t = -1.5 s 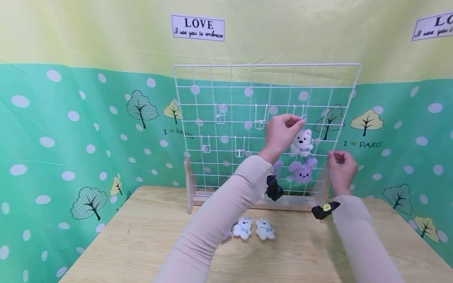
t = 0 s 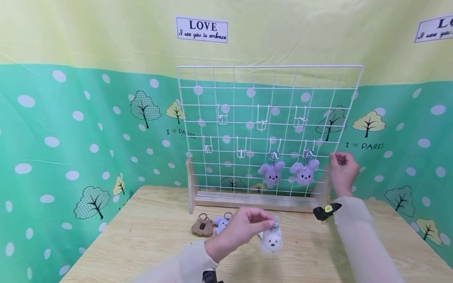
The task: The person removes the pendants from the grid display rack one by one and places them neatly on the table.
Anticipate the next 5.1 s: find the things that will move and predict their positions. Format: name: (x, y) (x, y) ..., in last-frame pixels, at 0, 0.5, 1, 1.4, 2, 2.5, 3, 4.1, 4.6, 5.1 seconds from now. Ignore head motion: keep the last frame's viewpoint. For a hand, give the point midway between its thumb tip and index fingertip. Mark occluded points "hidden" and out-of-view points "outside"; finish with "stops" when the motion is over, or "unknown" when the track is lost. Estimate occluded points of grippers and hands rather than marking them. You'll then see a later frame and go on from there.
white plush bear pendant: (272, 241) (269, 275) (270, 272) (270, 264) stops
left hand: (273, 226) (269, 257) (270, 252) (269, 244) (267, 245) (268, 194) (269, 165) (270, 154) (269, 154) (273, 156)

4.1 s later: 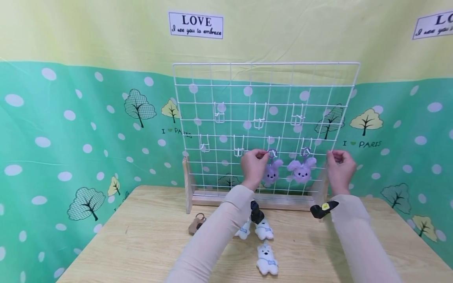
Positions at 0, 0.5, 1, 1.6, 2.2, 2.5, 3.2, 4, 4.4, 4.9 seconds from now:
purple plush bunny pendant: (271, 174) (271, 174) (274, 176) (273, 184) (262, 206) (255, 218) (240, 248) (239, 269) (242, 261) (243, 258)
left hand: (267, 153) (267, 153) (270, 155) (270, 162) (258, 184) (248, 196) (233, 228) (235, 246) (239, 235) (240, 239)

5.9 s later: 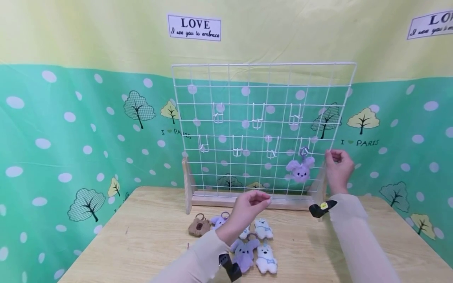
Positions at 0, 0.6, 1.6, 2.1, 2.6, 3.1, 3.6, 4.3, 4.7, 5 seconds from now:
purple plush bunny pendant: (300, 171) (300, 171) (300, 171) (304, 171) (305, 173) (306, 179) (300, 181) (267, 202) (248, 218) (241, 231)
left hand: (269, 201) (285, 177) (297, 157) (302, 153) (302, 154) (305, 157) (299, 160) (266, 181) (247, 198) (234, 211)

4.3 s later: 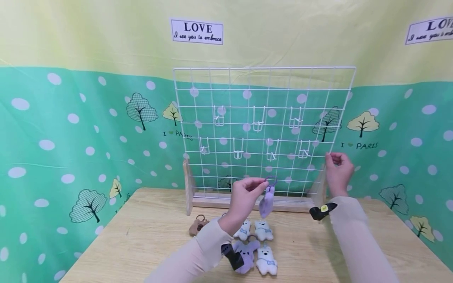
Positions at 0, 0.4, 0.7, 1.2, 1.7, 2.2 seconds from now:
purple plush bunny pendant: (267, 204) (249, 219) (241, 233) (216, 256) (204, 270) (216, 264)
left hand: (266, 183) (247, 199) (235, 212) (210, 234) (197, 250) (214, 241)

